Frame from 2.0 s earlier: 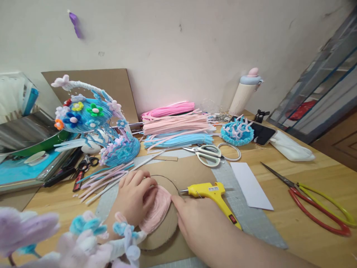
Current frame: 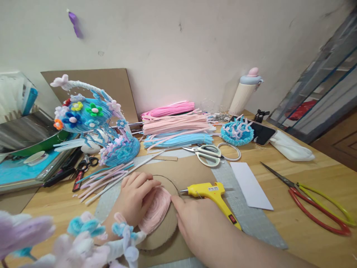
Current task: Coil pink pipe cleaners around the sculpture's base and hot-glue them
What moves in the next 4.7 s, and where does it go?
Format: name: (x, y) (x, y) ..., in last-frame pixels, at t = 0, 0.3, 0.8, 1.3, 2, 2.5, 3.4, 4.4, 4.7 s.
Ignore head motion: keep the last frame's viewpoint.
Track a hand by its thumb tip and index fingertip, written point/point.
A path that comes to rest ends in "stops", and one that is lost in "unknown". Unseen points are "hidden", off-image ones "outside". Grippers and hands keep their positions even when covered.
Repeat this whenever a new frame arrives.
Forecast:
left hand: (153, 187)/(161, 186) (152, 190)/(162, 193) (154, 188)/(151, 194) (154, 189)/(150, 195) (149, 187)/(157, 183) (146, 187)/(154, 191) (134, 188)/(141, 184) (142, 198)/(141, 197) (143, 198)/(142, 198)

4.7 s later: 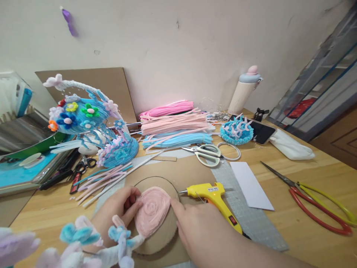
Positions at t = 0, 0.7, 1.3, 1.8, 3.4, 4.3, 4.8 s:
sculpture with white curved stem on round cardboard base: (153, 214) (153, 213) (153, 214) (152, 214) (152, 221) (152, 210) (151, 206)
pink pipe cleaner: hidden hidden hidden hidden (205, 262) outside outside
left hand: (142, 200)/(141, 200) (142, 200)/(141, 202) (141, 199)/(142, 203) (135, 194)/(139, 197) outside/(110, 252) (134, 210)/(136, 199) (165, 267)/(168, 248)
right hand: (186, 221)/(175, 208) (184, 220)/(175, 209) (187, 222)/(176, 210) (186, 221)/(175, 209) (182, 219)/(173, 222) (181, 241)/(165, 232) (184, 257)/(164, 229)

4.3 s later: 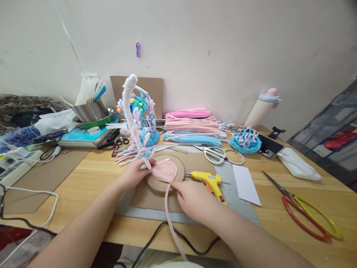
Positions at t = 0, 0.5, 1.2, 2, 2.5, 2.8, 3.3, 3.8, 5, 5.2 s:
pink pipe cleaner: (168, 218) (165, 205) (164, 183) (129, 182) (134, 173) (133, 173) (132, 175) (140, 168) (148, 160) (147, 161)
yellow hot glue gun: (209, 181) (209, 181) (209, 181) (209, 181) (209, 181) (210, 181) (214, 169) (217, 170) stops
left hand: (154, 169)/(155, 165) (168, 204)/(172, 195) (153, 182)/(161, 185) (163, 181)/(168, 187) (165, 178)/(168, 182) (165, 178)/(168, 182) (166, 178)/(168, 182) (165, 183)/(169, 189) (163, 179)/(170, 181) (163, 179)/(170, 181)
right hand: (181, 192)/(171, 188) (181, 203)/(170, 188) (181, 198)/(169, 188) (182, 193)/(176, 192) (187, 182)/(182, 186) (208, 184)/(215, 189) (215, 176)/(219, 175) (195, 182)/(187, 171) (194, 197)/(178, 183) (192, 198)/(177, 183)

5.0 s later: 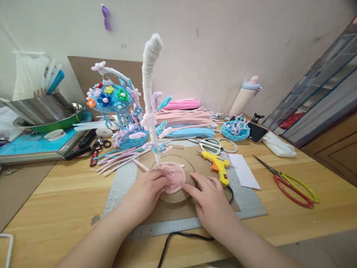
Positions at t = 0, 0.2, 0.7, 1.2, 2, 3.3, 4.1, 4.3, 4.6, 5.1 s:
pink pipe cleaner: (143, 167) (142, 167) (141, 167) (144, 167) (134, 175) stops
right hand: (202, 198)/(182, 186) (201, 199)/(181, 186) (196, 209)/(179, 204) (191, 208)/(180, 207) (201, 192)/(183, 183) (184, 203)/(172, 189) (198, 182)/(186, 176) (197, 175)/(198, 178) (202, 173)/(206, 188) (198, 189)/(185, 178)

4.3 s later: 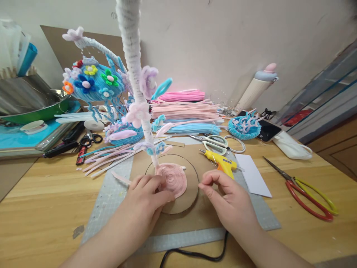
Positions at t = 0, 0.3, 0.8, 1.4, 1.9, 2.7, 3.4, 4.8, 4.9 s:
left hand: (163, 198)/(176, 202) (164, 198)/(179, 200) (163, 199)/(177, 200) (158, 201)/(187, 193) (159, 202)/(187, 192) (162, 199)/(182, 195) (167, 196)/(171, 201) (161, 196)/(173, 187) (162, 196)/(174, 186)
right hand: (202, 183)/(203, 186) (208, 182)/(211, 199) (202, 200)/(187, 185) (201, 203)/(185, 192) (201, 203)/(185, 191) (200, 201)/(185, 185) (186, 210)/(173, 198) (188, 190)/(187, 194) (185, 194)/(182, 196)

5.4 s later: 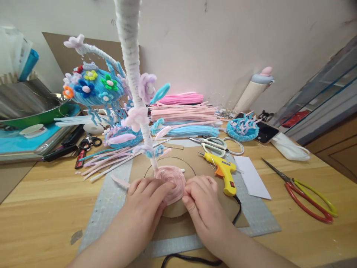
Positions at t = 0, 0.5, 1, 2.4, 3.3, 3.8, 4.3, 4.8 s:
sculpture with white curved stem on round cardboard base: (171, 184) (171, 185) (171, 183) (170, 181) (170, 183) (168, 186) (166, 178) (167, 180)
pink pipe cleaner: (122, 183) (122, 183) (122, 183) (120, 183) (157, 199) (154, 201) (155, 198) (161, 232)
left hand: (161, 200)/(177, 189) (161, 199)/(174, 189) (156, 201)/(182, 199) (163, 200)/(167, 206) (160, 198)/(168, 191) (143, 183)/(148, 173) (148, 175)/(153, 173) (150, 188)/(149, 187)
right hand: (186, 194)/(186, 204) (199, 184)/(199, 198) (195, 191)/(189, 186) (179, 217)/(167, 201) (177, 220)/(162, 207) (170, 220)/(164, 211) (190, 202)/(176, 198) (196, 206)/(180, 189)

